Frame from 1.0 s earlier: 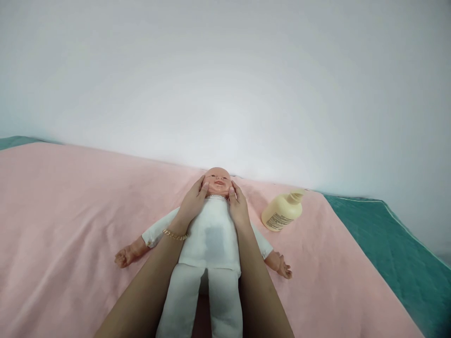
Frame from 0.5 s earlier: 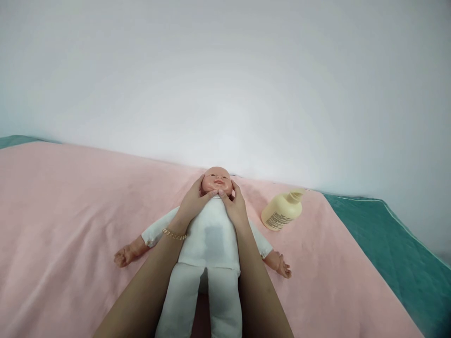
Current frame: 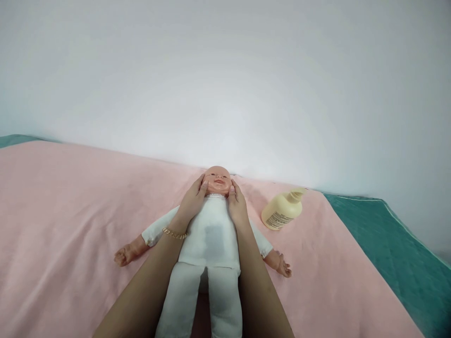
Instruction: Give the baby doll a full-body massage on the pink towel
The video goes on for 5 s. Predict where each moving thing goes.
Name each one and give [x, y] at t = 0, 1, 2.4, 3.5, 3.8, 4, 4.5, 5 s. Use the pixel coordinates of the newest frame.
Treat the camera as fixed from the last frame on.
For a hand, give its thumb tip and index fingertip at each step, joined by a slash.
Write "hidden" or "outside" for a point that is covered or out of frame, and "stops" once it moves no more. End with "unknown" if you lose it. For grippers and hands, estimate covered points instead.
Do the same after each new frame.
left hand: [207, 179]/[205, 173] [209, 180]/[207, 173] [301, 178]/[295, 197] [236, 233]/[231, 200] [225, 230]/[226, 202] [182, 200]/[198, 196] [193, 203]/[204, 205] [229, 253]/[238, 239]
right hand: [233, 183]/[231, 178] [232, 184]/[231, 177] [306, 189]/[297, 183] [227, 198]/[220, 177] [237, 207]/[214, 193] [203, 224]/[212, 197] [208, 223]/[222, 199] [231, 223]/[234, 207]

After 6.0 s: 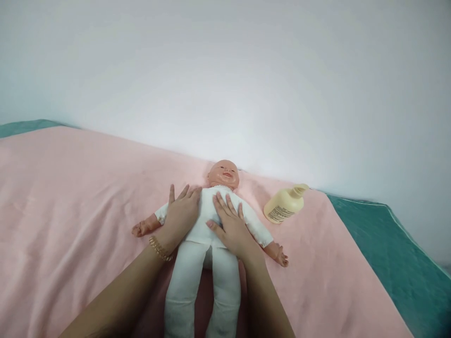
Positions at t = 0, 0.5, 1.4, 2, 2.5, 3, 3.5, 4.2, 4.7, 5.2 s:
left hand: [195, 198]/[203, 188] [208, 204]/[219, 198] [221, 239]/[215, 192] [205, 241]/[203, 194] [217, 225]/[227, 208] [224, 238]/[230, 209] [207, 236]/[204, 193] unknown
right hand: [206, 219]/[212, 195] [230, 212]/[237, 198] [236, 214]/[242, 200] [207, 224]/[209, 201] [231, 215]/[238, 198] unknown

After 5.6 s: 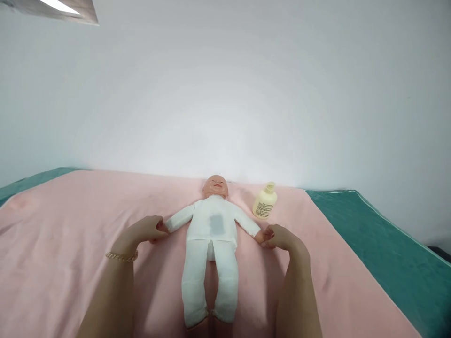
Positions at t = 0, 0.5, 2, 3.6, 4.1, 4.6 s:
left hand: [164, 234]/[161, 231] [184, 208]/[180, 192] [157, 222]/[151, 221] [207, 226]/[212, 224] [161, 206]/[166, 200] [149, 217]/[149, 214]
right hand: [267, 245]/[267, 238] [261, 215]/[258, 204] [274, 239]/[269, 231] [220, 228]/[213, 217] [263, 219]/[257, 210] [272, 236]/[263, 225]

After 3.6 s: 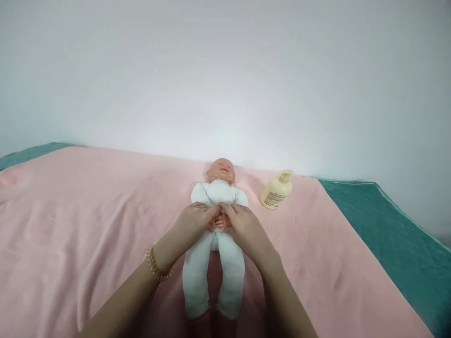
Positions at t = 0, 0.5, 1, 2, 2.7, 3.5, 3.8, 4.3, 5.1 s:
left hand: [212, 215]/[218, 214] [160, 191]/[166, 184] [149, 202]/[150, 198] [217, 222]/[222, 209] [151, 196]/[151, 194] [168, 185]/[167, 176] [215, 214]/[221, 204] [216, 215]/[218, 212] [149, 206]/[146, 205]
right hand: [227, 218]/[219, 206] [277, 212]/[270, 202] [283, 229]/[273, 216] [228, 219]/[219, 200] [284, 221]/[278, 212] [279, 212]/[275, 198] [237, 219]/[229, 202] [231, 219]/[222, 208] [283, 230]/[280, 223]

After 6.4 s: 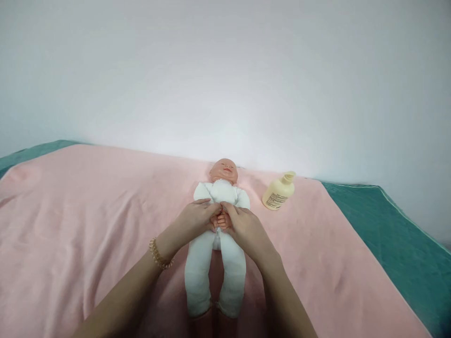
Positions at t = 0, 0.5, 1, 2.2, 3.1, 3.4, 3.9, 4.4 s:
left hand: [216, 219]/[220, 214] [159, 194]/[161, 191] [155, 202]/[153, 201] [212, 218]/[220, 210] [156, 205]/[150, 204] [156, 196]/[153, 196] [212, 216]/[218, 202] [216, 223]/[221, 210]
right hand: [228, 221]/[220, 209] [286, 221]/[282, 214] [282, 227]/[282, 223] [228, 219]/[220, 205] [284, 228]/[282, 221] [282, 220]/[282, 216] [243, 216]/[237, 196] [226, 220]/[220, 203]

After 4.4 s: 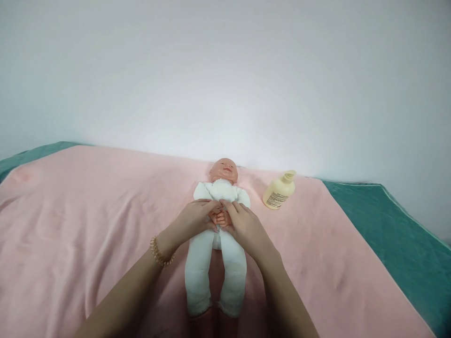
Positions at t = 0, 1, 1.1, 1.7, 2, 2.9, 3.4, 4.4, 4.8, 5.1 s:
right hand: [226, 220]/[219, 203] [282, 219]/[278, 208] [281, 216]/[278, 205] unknown

